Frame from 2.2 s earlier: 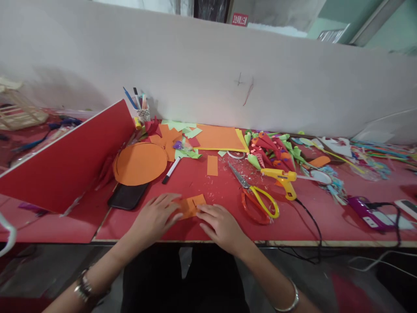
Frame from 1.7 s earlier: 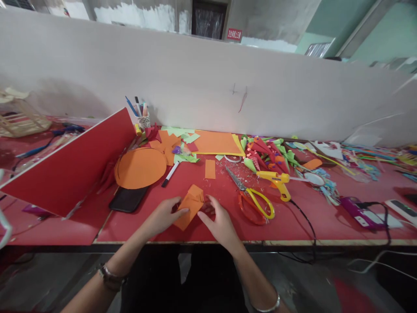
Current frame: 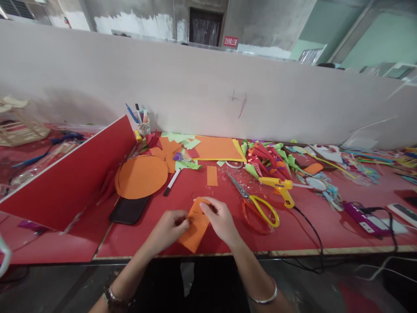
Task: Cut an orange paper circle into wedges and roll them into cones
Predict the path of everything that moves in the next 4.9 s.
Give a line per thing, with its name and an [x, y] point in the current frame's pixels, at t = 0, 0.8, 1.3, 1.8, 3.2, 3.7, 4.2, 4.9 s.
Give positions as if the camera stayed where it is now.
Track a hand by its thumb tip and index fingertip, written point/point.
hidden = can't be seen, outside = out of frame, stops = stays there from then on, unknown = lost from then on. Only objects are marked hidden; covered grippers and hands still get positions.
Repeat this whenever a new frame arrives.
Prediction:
stack of small orange paper rectangles: [195, 225] [192, 220] [189, 227] [189, 219] [195, 213] [196, 209] [189, 185] [182, 183]
left hand: [190, 220]/[182, 228] [193, 212]/[191, 219] [192, 217]/[183, 226] [188, 209]/[189, 220] [192, 206]/[189, 205] [202, 203]/[202, 195] [194, 179]/[200, 176] [189, 177]/[187, 197]
right hand: [202, 202]/[196, 200] [196, 209]/[191, 198] [196, 212]/[205, 226] [195, 211]/[191, 215] unknown

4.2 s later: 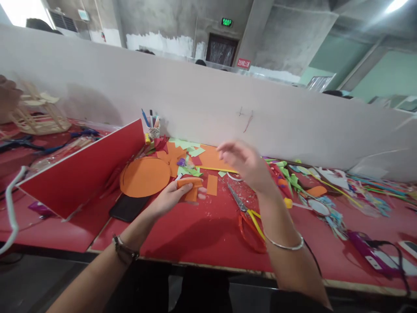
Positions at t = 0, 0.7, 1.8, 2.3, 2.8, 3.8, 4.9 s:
stack of small orange paper rectangles: [190, 187] [185, 189] [189, 139] [183, 140] [186, 142] stops
orange paper circle: [145, 177] [145, 177] [145, 177] [145, 177] [145, 177] [145, 177] [171, 183]
left hand: [194, 184]/[201, 182] [190, 181]/[186, 200] [160, 216]/[165, 211] [161, 220]/[165, 215] [161, 215]/[165, 214] [161, 214]/[165, 214] [164, 201]/[173, 194]
right hand: [221, 158]/[213, 153] [189, 181]/[199, 195] [190, 140]/[190, 143] [184, 144]/[185, 142] [200, 160]/[201, 157] unknown

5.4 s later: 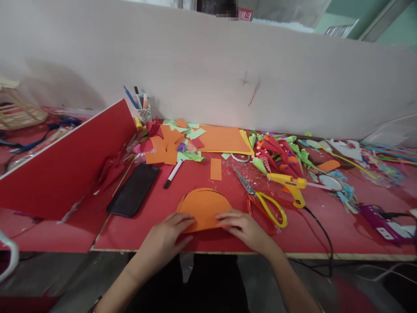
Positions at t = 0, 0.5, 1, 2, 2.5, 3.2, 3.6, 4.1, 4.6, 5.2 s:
orange paper circle: [204, 210] [203, 204] [205, 203] [204, 203] [201, 201] [205, 201] [205, 202] [207, 202] [196, 233] [198, 241]
left hand: [188, 233]/[195, 221] [184, 207]/[179, 202] [184, 204]/[182, 195] [182, 202]/[189, 191] [213, 209]/[218, 196] [179, 206]/[186, 192] [179, 207]/[185, 192] [178, 205]/[190, 192] [195, 255]/[200, 253] [171, 227]/[167, 228]
right hand: [224, 226]/[215, 227] [221, 204]/[225, 210] [222, 201]/[225, 205] [228, 199]/[226, 198] [229, 199]/[225, 197] [191, 232]/[187, 213] [224, 230]/[219, 216] [228, 223]/[225, 203] [214, 256]/[209, 255] [219, 230]/[221, 237]

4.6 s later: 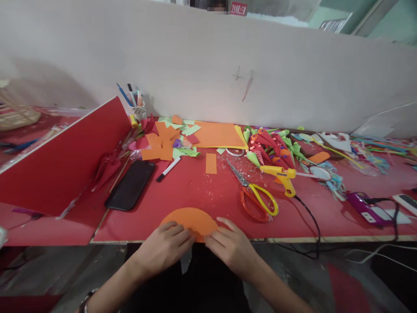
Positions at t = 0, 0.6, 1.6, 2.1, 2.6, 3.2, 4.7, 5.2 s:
orange paper circle: [191, 223] [191, 227] [189, 226] [193, 207] [199, 201] [199, 194] [202, 209] [204, 208]
orange paper semicircle: hidden hidden hidden hidden hidden hidden [185, 221] [185, 210]
left hand: [191, 243]/[196, 241] [166, 216]/[162, 218] [173, 213]/[179, 210] [174, 198]/[177, 198] [178, 196]/[175, 209] [176, 179]/[172, 191] [189, 196]/[192, 183] [192, 201]/[193, 188]
right hand: [208, 243]/[204, 243] [211, 217]/[213, 224] [205, 209]/[206, 216] [226, 188]/[220, 185] [211, 185]/[210, 192] [210, 174]/[219, 186] [207, 186]/[210, 192] [213, 199]/[220, 209]

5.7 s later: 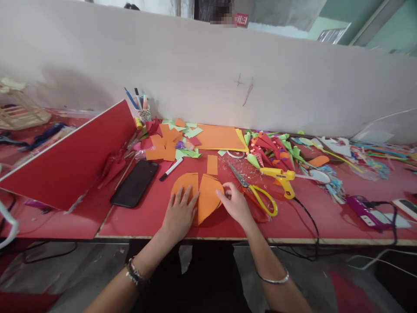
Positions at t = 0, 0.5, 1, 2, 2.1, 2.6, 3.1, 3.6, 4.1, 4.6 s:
orange paper circle: [209, 197] [211, 199] [227, 202] [195, 201] [195, 203] [198, 206] [199, 196] [199, 201] [199, 198] [202, 221]
right hand: [219, 192]/[221, 190] [224, 202]/[221, 197] [240, 208]/[234, 207] [212, 194]/[213, 199] [212, 194]/[214, 199] [210, 195]/[208, 194] [205, 192]/[200, 195] [206, 188]/[206, 199] [208, 190]/[211, 204] [200, 202]/[202, 211]

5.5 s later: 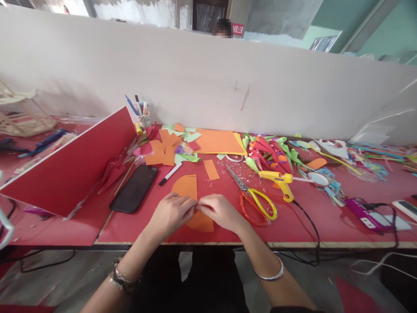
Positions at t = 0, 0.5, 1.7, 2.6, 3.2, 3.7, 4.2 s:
orange paper circle: [201, 221] [215, 208] [203, 217] [196, 215] [201, 216] [204, 208] [195, 200]
left hand: [192, 207]/[192, 209] [131, 193]/[130, 190] [164, 200]/[167, 191] [182, 204]/[182, 208] [187, 202]/[187, 208] [203, 212]/[200, 185] [185, 191]/[185, 182]
right hand: [198, 206]/[199, 215] [218, 196]/[221, 205] [204, 204]/[208, 213] [216, 197]/[215, 201] [205, 202]/[213, 212] [206, 192]/[214, 203] [205, 205]/[201, 208]

